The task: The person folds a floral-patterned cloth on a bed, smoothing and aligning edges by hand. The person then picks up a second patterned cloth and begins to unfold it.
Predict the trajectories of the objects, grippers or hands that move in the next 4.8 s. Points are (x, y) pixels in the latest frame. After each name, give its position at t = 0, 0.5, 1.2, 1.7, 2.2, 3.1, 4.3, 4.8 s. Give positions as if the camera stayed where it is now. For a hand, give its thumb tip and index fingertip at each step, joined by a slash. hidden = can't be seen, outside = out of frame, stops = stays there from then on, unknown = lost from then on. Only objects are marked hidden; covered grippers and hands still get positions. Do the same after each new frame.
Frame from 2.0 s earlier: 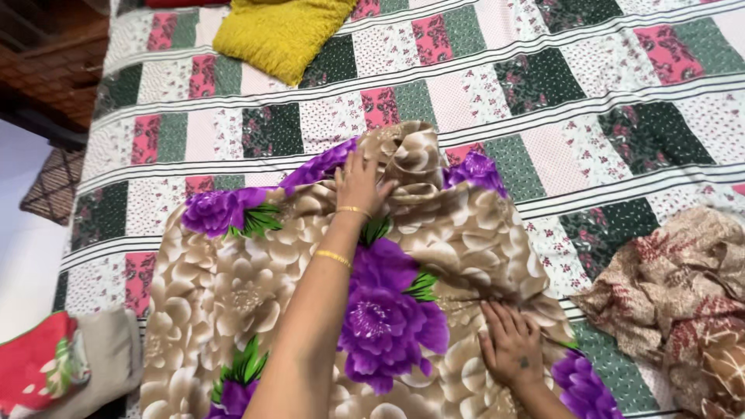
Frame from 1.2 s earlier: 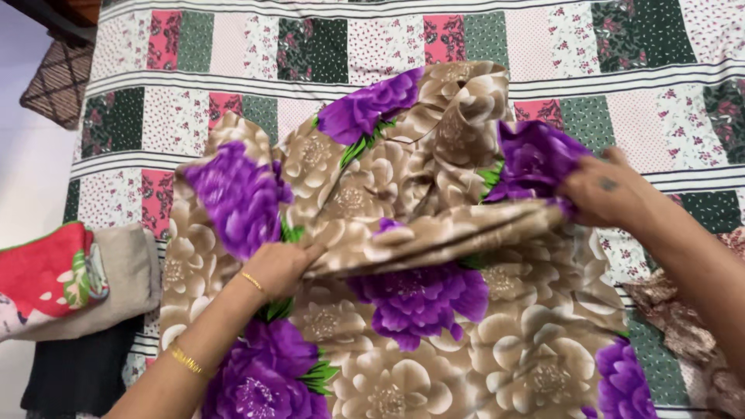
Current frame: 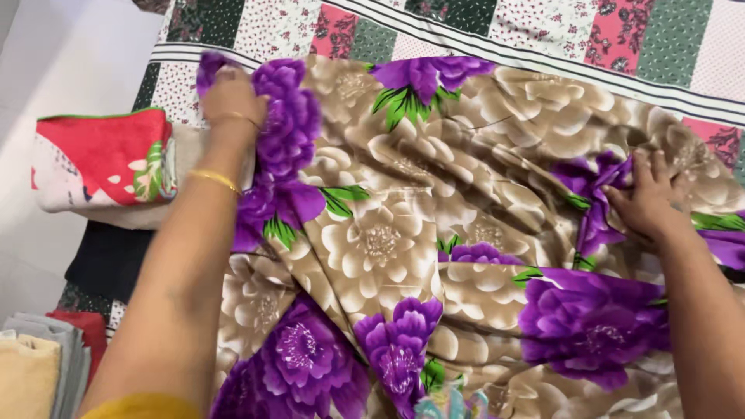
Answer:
beige cloth with purple flowers: (454, 250) (426, 246) (386, 225) (403, 252) (404, 259) (402, 257) (440, 355) outside
left hand: (268, 93)/(257, 89) (332, 164)/(343, 160) (206, 46)/(198, 43) (414, 150)/(411, 112) (484, 144)/(475, 112) (481, 143)/(464, 101) (387, 317)/(378, 285) outside
right hand: (600, 193)/(635, 151) (465, 326)/(464, 293) (502, 89)/(501, 85) (627, 134)/(621, 106) (690, 249)/(706, 215) (644, 170)/(685, 143) outside outside

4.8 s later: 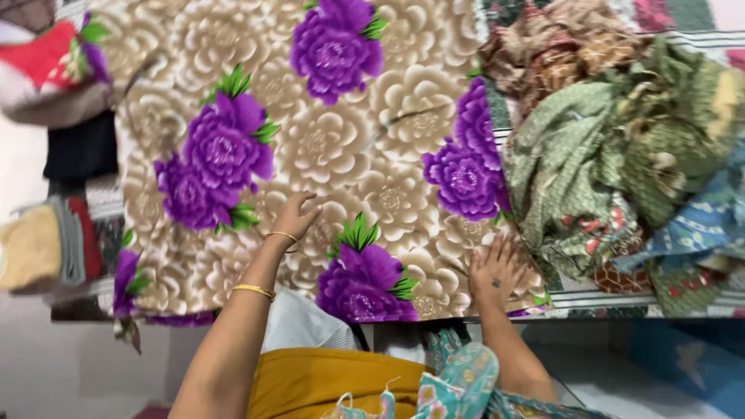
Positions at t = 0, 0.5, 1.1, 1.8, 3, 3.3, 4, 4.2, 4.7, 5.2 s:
beige cloth with purple flowers: (314, 151) (318, 168) (284, 161) (309, 178) (370, 152) (376, 139) (376, 138) (385, 147) (384, 163) (372, 153)
left hand: (319, 210)/(314, 195) (260, 260)/(246, 249) (181, 317)/(140, 317) (269, 256)/(265, 239) (411, 125)/(409, 123) (474, 156)/(466, 142) (479, 206)/(501, 166) (449, 228)/(457, 193) (365, 253)/(357, 220) (361, 264)/(353, 228)
right hand: (474, 252)/(501, 232) (365, 254)/(374, 224) (295, 337)/(287, 293) (217, 239)/(239, 207) (458, 279)/(471, 240) (508, 268)/(526, 252) (466, 261)/(485, 231) (463, 247)/(474, 229) (446, 202)/(462, 181) (395, 192)/(398, 174)

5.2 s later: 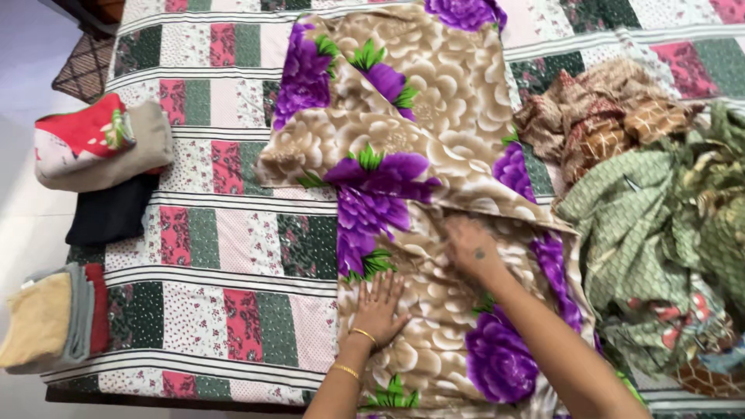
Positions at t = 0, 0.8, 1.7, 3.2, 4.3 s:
beige cloth with purple flowers: (425, 198) (400, 172) (422, 123) (417, 103) (427, 103)
left hand: (409, 315)/(401, 275) (367, 188)/(348, 165) (355, 125)/(333, 92) (347, 108)/(319, 83) (346, 109)/(323, 83)
right hand: (450, 239)/(452, 220) (423, 221)/(424, 207) (461, 28)/(484, 31) (450, 31)/(463, 12) (371, 59)/(379, 53)

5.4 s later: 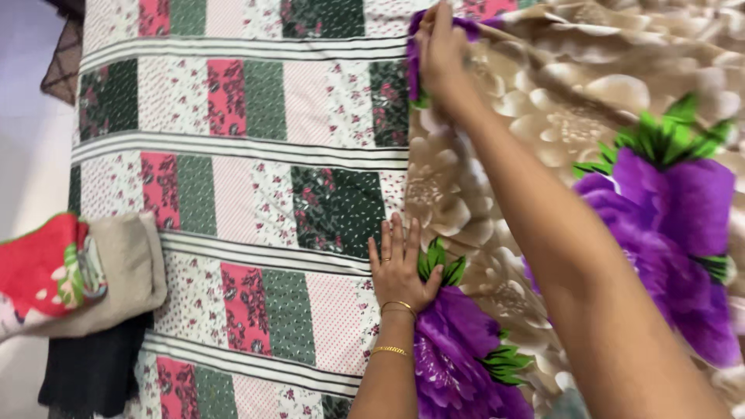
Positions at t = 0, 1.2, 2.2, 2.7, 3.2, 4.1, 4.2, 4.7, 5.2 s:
beige cloth with purple flowers: (576, 256) (596, 383) outside outside outside outside outside outside outside
left hand: (440, 263)/(412, 217) (493, 404)/(455, 368) outside outside outside outside outside outside outside
right hand: (426, 40)/(433, 22) outside outside outside outside outside outside outside outside

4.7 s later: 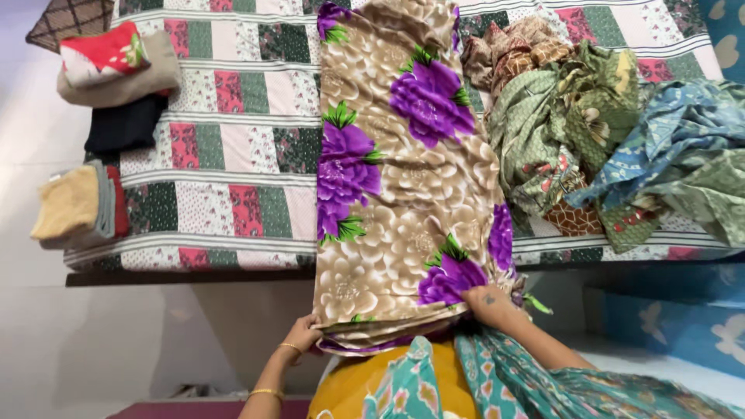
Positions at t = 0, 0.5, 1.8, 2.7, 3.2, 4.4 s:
beige cloth with purple flowers: (407, 175) (406, 157) (382, 48) (378, 41) (385, 51) (390, 51)
left hand: (323, 328)/(323, 324) (315, 277)/(316, 273) (348, 15)/outside (327, 73)/(299, 58) (318, 106)/(309, 120) (305, 117)/(292, 113)
right hand: (471, 295)/(466, 294) (480, 261)/(474, 252) outside (429, 106)/(428, 103) (401, 103)/(407, 102) (447, 100)/(459, 92)

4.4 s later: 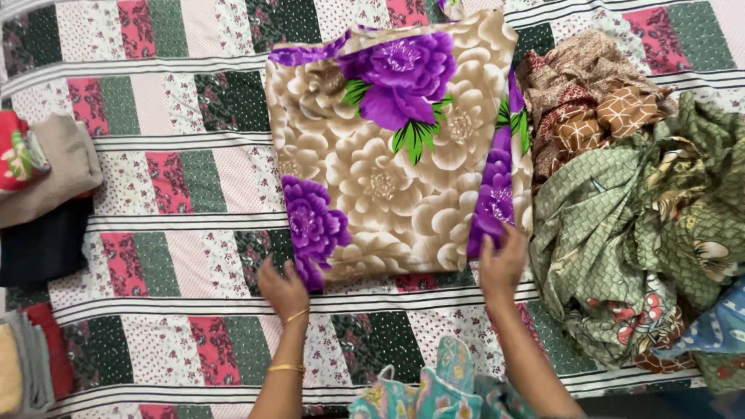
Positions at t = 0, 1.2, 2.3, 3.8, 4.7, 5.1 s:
beige cloth with purple flowers: (398, 157) (403, 231) (378, 197) (439, 294) (377, 230) (376, 229)
left hand: (292, 260)/(274, 256) (305, 360)/(340, 331) (305, 233)/(265, 220) (363, 305)/(343, 270) (337, 353)/(354, 338) (301, 291)/(278, 275)
right hand: (486, 235)/(504, 225) (471, 313)/(446, 304) (436, 221)/(454, 201) (327, 262)/(339, 209) (467, 319)/(468, 310) (399, 208)/(395, 199)

